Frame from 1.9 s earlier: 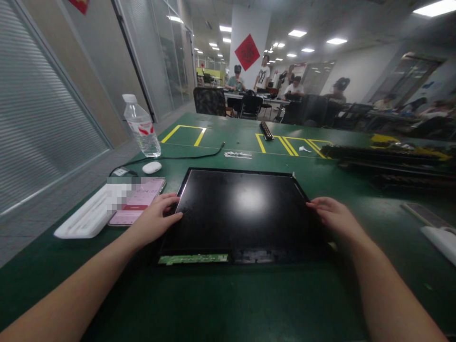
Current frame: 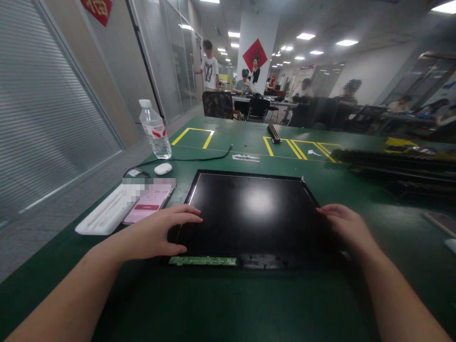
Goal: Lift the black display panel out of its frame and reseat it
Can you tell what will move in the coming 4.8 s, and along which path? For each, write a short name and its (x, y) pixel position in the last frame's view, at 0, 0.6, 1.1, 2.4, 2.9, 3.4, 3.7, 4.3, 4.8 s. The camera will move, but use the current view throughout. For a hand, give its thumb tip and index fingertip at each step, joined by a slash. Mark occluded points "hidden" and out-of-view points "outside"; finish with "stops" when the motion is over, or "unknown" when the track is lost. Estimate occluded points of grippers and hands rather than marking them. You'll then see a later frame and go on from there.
left hand: (184, 248)/(204, 224) (182, 249)/(207, 226) (181, 248)/(208, 228) (182, 216)/(191, 208) (182, 216)/(193, 206) (185, 210)/(193, 199) (183, 211)/(196, 200) (189, 205)/(190, 192) (199, 212)/(196, 194)

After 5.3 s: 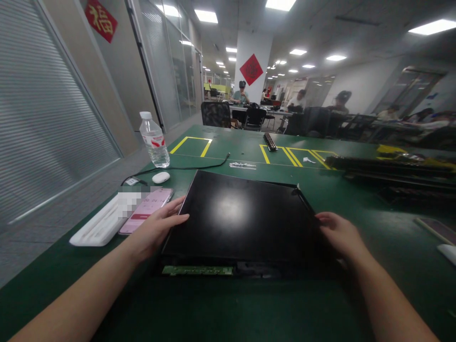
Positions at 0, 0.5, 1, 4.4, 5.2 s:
black display panel: (247, 216) (248, 216) (247, 209) (343, 200) (338, 195)
left hand: (191, 216)/(194, 198) (189, 220)/(196, 195) (190, 215)/(190, 187) (199, 236)/(206, 224) (198, 229)/(203, 215)
right hand: (320, 226)/(314, 219) (321, 226)/(314, 219) (319, 217)/(315, 215) (352, 220)/(361, 219) (364, 216)/(370, 212)

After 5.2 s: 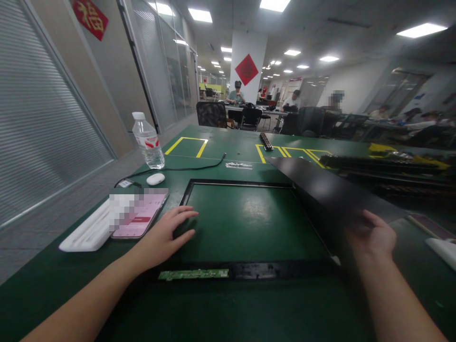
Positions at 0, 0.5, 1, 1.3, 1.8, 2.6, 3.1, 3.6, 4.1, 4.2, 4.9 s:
black display panel: (332, 193) (296, 194) (275, 209) (260, 210) (243, 208) (231, 207) (233, 209) (237, 211) stops
left hand: (194, 230)/(199, 216) (176, 200)/(177, 194) (172, 202)/(181, 197) (161, 199)/(184, 195) (149, 209)/(154, 202) (155, 203)/(170, 182) (163, 205)/(177, 188) (174, 216)/(182, 192) (176, 216)/(183, 194) (176, 217)/(183, 195) (181, 217)/(190, 194)
right hand: (357, 213)/(363, 209) (343, 213)/(346, 209) (341, 217)/(344, 213) (335, 216)/(334, 212) (322, 216)/(320, 209) (323, 208)/(312, 202) (322, 208)/(315, 204) (322, 207)/(315, 206) (322, 208)/(317, 208) (323, 208)/(317, 209) (318, 210)/(314, 212)

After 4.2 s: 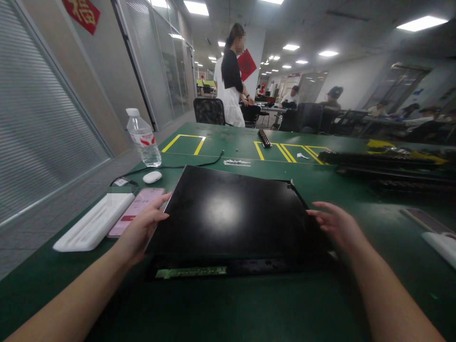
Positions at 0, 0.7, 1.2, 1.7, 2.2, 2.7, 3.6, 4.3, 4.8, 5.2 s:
left hand: (173, 215)/(180, 193) (177, 215)/(187, 192) (181, 217)/(185, 193) (185, 215)/(186, 195) (187, 211)/(187, 198) (185, 217)/(188, 198) (186, 215)/(185, 197) (185, 212)/(186, 198) (186, 219)/(184, 209) (186, 221)/(184, 211)
right hand: (321, 204)/(315, 205) (316, 206)/(312, 208) (308, 210)/(309, 213) stops

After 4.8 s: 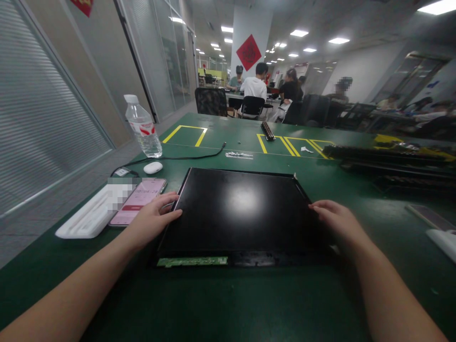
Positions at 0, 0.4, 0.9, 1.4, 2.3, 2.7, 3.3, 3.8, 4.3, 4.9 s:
left hand: (187, 210)/(185, 201) (187, 212)/(185, 202) (185, 213)/(185, 203) (187, 231)/(194, 206) (176, 250)/(200, 219) (173, 248)/(200, 222) (179, 215)/(183, 205) (174, 214)/(183, 205) (175, 215)/(186, 206) (177, 210)/(184, 197)

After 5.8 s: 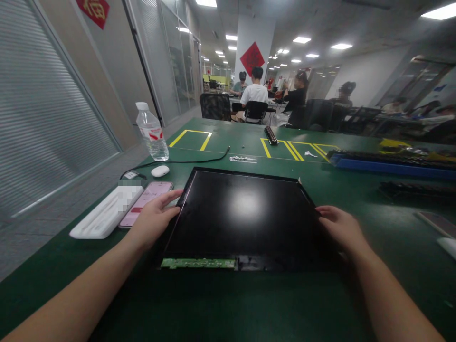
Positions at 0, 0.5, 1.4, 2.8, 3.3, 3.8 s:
left hand: (183, 207)/(185, 192) (183, 207)/(182, 194) (187, 205)/(179, 190) (192, 207)/(191, 191) stops

